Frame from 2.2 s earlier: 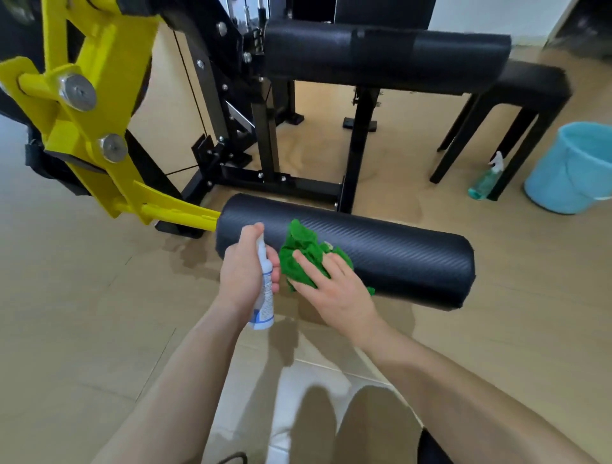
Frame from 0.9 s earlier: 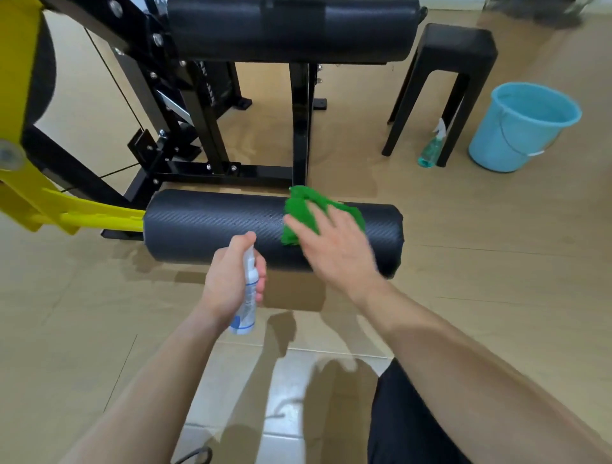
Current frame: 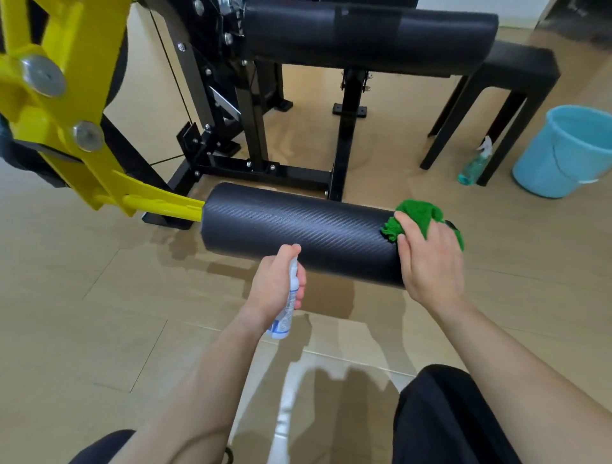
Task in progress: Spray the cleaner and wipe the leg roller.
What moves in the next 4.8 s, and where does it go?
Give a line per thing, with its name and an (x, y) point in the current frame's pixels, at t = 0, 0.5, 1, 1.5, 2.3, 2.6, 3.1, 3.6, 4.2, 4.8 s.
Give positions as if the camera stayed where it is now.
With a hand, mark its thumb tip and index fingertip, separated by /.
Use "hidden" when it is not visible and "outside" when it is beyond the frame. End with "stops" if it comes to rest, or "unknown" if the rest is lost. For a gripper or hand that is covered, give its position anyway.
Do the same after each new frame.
small white spray bottle: (287, 299) (219, 310) (194, 302) (182, 314) (273, 291) (352, 283) (384, 291) (400, 310) (308, 288) (273, 284)
green cloth: (421, 221) (265, 205) (292, 212) (236, 249) (406, 288) (444, 266) (414, 282) (501, 272) (427, 221) (402, 216)
left hand: (297, 248)/(299, 285) (221, 254)/(228, 291) (192, 248)/(202, 284) (181, 258)/(190, 293) (281, 237)/(284, 274) (362, 232)/(366, 269) (392, 237)/(400, 277) (413, 260)/(416, 294) (314, 236)/(318, 273) (279, 235)/(282, 268)
right hand: (405, 233)/(405, 213) (252, 228)/(236, 201) (275, 240)/(268, 210) (275, 271)/(279, 268) (433, 306)/(423, 302) (479, 297)/(446, 285) (437, 325)/(405, 299) (491, 281)/(491, 252) (417, 232)/(417, 213) (398, 220)/(399, 203)

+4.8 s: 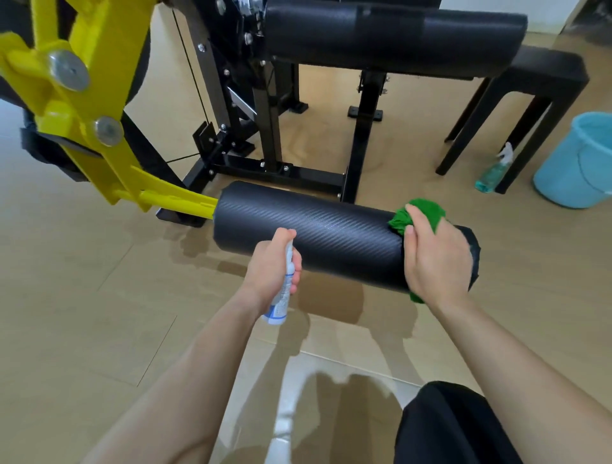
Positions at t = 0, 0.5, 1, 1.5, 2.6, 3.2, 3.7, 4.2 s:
small white spray bottle: (284, 284) (215, 288) (193, 282) (206, 256) (194, 257) (292, 0) outside hidden
green cloth: (419, 220) (254, 198) (278, 195) (344, 209) (230, 185) (467, 129) outside outside
left hand: (292, 235)/(294, 269) (224, 233)/(228, 271) (201, 230)/(206, 265) (220, 208)/(215, 237) (211, 197)/(210, 238) outside outside outside
right hand: (415, 224)/(416, 207) (240, 225)/(227, 195) (260, 208)/(263, 184) (336, 218)/(342, 196) (220, 206)/(214, 179) (458, 97)/(487, 76) outside outside

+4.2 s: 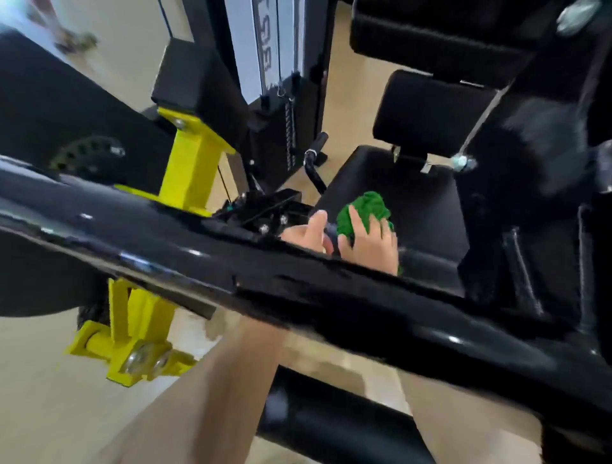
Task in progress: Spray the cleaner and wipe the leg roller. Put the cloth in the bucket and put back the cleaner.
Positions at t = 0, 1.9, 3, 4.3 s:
small white spray bottle: hidden hidden outside (606, 171)
green cloth: (365, 216) (609, 443) outside outside
left hand: (322, 210)/(336, 250) (498, 373)/(508, 432) outside outside/(603, 165)
right hand: (348, 232)/(358, 209) outside outside outside/(601, 175)

